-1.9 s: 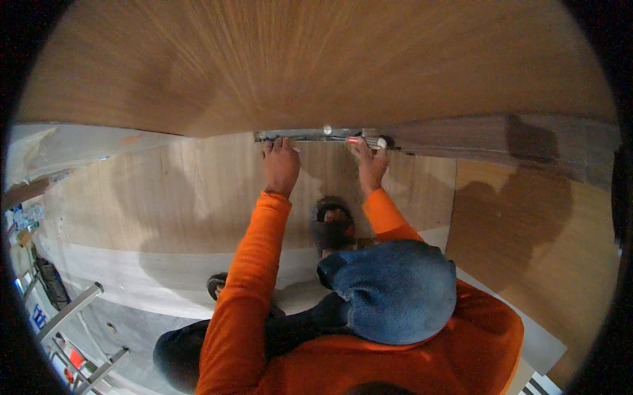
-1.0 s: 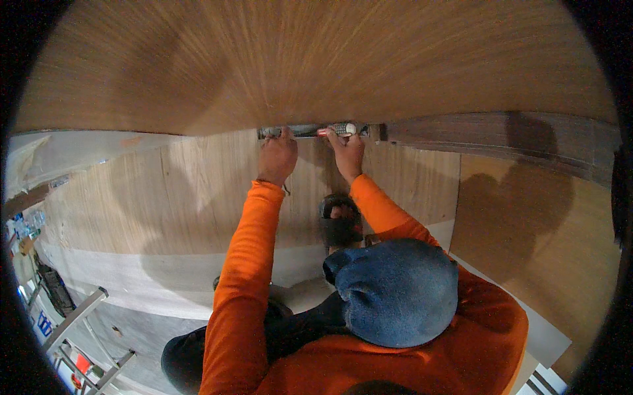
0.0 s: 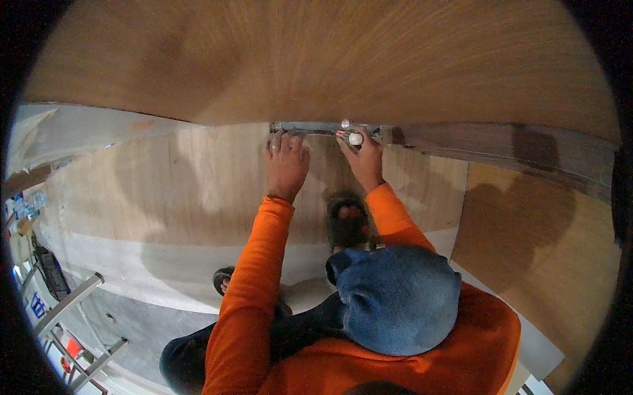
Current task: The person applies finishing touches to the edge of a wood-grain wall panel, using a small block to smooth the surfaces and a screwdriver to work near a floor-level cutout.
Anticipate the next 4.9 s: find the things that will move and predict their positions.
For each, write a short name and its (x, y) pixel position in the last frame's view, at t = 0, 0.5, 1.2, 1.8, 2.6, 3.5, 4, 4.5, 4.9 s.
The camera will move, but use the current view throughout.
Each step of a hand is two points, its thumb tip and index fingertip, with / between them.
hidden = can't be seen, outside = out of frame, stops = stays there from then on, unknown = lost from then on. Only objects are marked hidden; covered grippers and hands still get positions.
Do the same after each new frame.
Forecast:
red and white handled screwdriver: (349, 137) (344, 128) (346, 139) (333, 130) (335, 144) (346, 153) (327, 151) (195, 228) hidden
left hand: (303, 150)/(298, 136) (298, 140)/(296, 127) (269, 154)/(262, 147) (280, 155)/(274, 142) (281, 153)/(275, 131) (306, 164)/(298, 154) (303, 151)/(299, 145) (228, 259)/(263, 248) unknown
right hand: (342, 138)/(351, 132) (340, 130)/(341, 128) (337, 142)/(343, 133) (337, 130)/(336, 127) (335, 144)/(337, 139) (344, 140)/(350, 149) (318, 129)/(322, 139) (169, 202)/(198, 228) unknown

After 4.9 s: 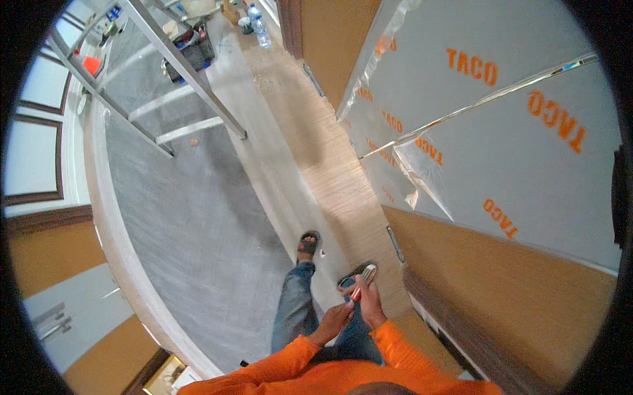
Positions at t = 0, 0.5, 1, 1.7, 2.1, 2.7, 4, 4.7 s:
red and white handled screwdriver: (361, 286) (346, 245) (292, 129) (285, 120) (291, 112) (268, 140) (303, 128) (336, 146)
left hand: (353, 306)/(350, 308) (328, 270)/(337, 252) (289, 138)/(289, 157) (275, 122)/(270, 138) (284, 117)/(277, 127) (251, 149)/(255, 150) (292, 133)/(285, 138) (368, 136)/(387, 132)
right hand: (360, 274)/(351, 283) (346, 242)/(337, 241) (505, 137)/(496, 146) unknown

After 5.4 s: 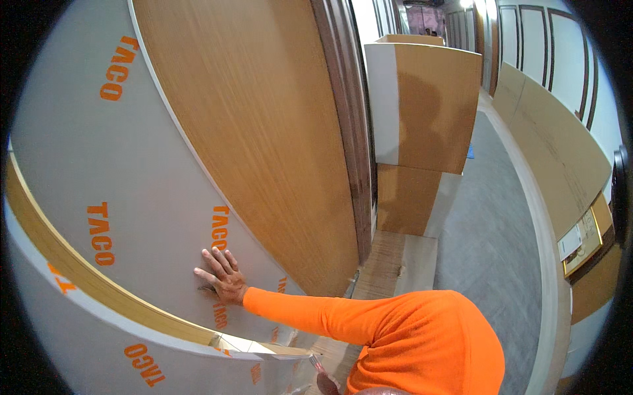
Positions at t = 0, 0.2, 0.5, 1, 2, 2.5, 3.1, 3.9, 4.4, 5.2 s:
red and white handled screwdriver: (318, 363) (335, 362) (354, 356) (294, 370) (234, 298) (231, 288) (226, 281) (232, 270) (228, 285) (245, 265)
small metal wrench: (206, 288) hidden hidden hidden hidden (207, 365) hidden hidden hidden hidden
small flat wooden block: (206, 276) (210, 275) (217, 274) (229, 273) hidden hidden hidden hidden hidden hidden
wood-grain door with grey TACO film: (208, 168) (213, 202) (278, 236) (254, 233) (279, 260) (304, 305) (322, 308) (352, 317) (362, 317) (366, 321)
left hand: (327, 344)/(322, 337) (339, 347)/(334, 342) (359, 356)/(359, 357) (298, 366)/(308, 369) (232, 303)/(237, 308) (231, 286)/(229, 295) (225, 281)/(223, 288) (232, 269)/(229, 277) (223, 287)/(231, 285) (242, 265)/(240, 272)
right hand: (202, 288)/(195, 267) (202, 300)/(195, 286) (217, 310)/(209, 300) (225, 287)/(216, 279) (193, 303)/(225, 298) (215, 357)/(220, 365) (275, 317)/(286, 328) (360, 359)/(360, 364) (361, 360)/(362, 364) (329, 352)/(332, 353)

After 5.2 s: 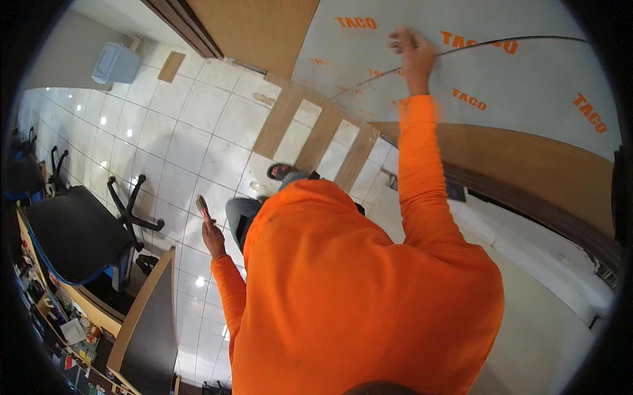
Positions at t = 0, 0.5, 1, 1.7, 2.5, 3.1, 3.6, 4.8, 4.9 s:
red and white handled screwdriver: (205, 212) (194, 128) (196, 97) (239, 82) hidden hidden (237, 89) stops
small metal wrench: hidden hidden hidden (247, 92) (245, 87) (253, 85) (279, 80) stops
small flat wooden block: hidden hidden hidden hidden (237, 83) (261, 81) (271, 76) stops
left hand: (205, 217)/(215, 223) (193, 139)/(205, 146) (193, 103)/(204, 105) (237, 88)/(241, 95) (242, 79)/(238, 84) (248, 79)/(255, 85) (249, 96)/(251, 94) (208, 94)/(209, 90) (211, 94)/(208, 92)
right hand: (401, 28)/(392, 34) (223, 154)/(226, 151) (211, 128)/(215, 126) (241, 96)/(244, 97) (243, 92)/(243, 88) (257, 85)/(258, 85) (274, 79)/(275, 78) stops

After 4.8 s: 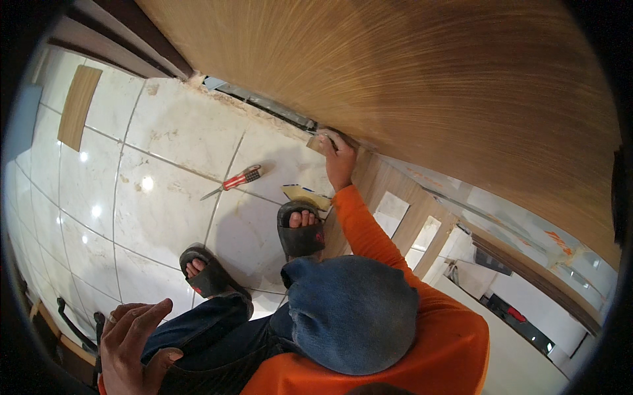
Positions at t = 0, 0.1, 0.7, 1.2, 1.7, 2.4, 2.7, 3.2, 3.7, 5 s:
small metal wrench: (325, 138) (328, 138) (323, 132) (279, 145) (295, 146) (324, 136) (323, 134) (294, 116) (321, 135) (325, 132)
left hand: (180, 352)/(165, 310) (198, 363)/(164, 306) (216, 356)/(188, 299) (176, 340)/(157, 293) (168, 352)/(160, 314) (203, 329)/(177, 280) (203, 326)/(180, 279) (185, 342)/(161, 294) (206, 331)/(180, 277) (212, 336)/(180, 284)
right hand: (324, 137)/(324, 132) (326, 138)/(325, 132) (323, 138)/(330, 135) (283, 152)/(281, 148) (302, 153)/(297, 142) (332, 139)/(325, 136) (329, 138)/(323, 133) (299, 121)/(295, 116) (327, 137)/(323, 133) (327, 135)/(323, 131)

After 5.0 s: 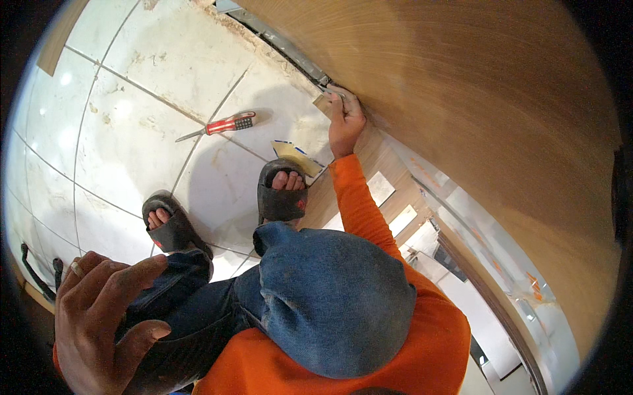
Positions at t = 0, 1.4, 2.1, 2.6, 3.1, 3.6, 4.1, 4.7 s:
small metal wrench: (334, 93) (333, 95) (330, 94) (328, 89) (326, 84) (323, 79) (334, 84) (342, 88)
small flat wooden block: (323, 104) (323, 104) (321, 104) (304, 89) (282, 71) (254, 49) (294, 134) (298, 127)
left hand: (190, 349)/(142, 264) (183, 345)/(150, 288) (330, 97)/(348, 99) (338, 106)/(336, 94) (310, 86)/(327, 92) (250, 37)/(261, 30) (283, 121)/(297, 123) (286, 114)/(298, 114)
right hand: (336, 96)/(332, 91) (330, 105)/(334, 103) (335, 95)/(333, 105) (309, 86)/(318, 92) (314, 91)/(320, 95) (323, 82)/(326, 79) (333, 82)/(336, 77) (343, 89)/(341, 85)

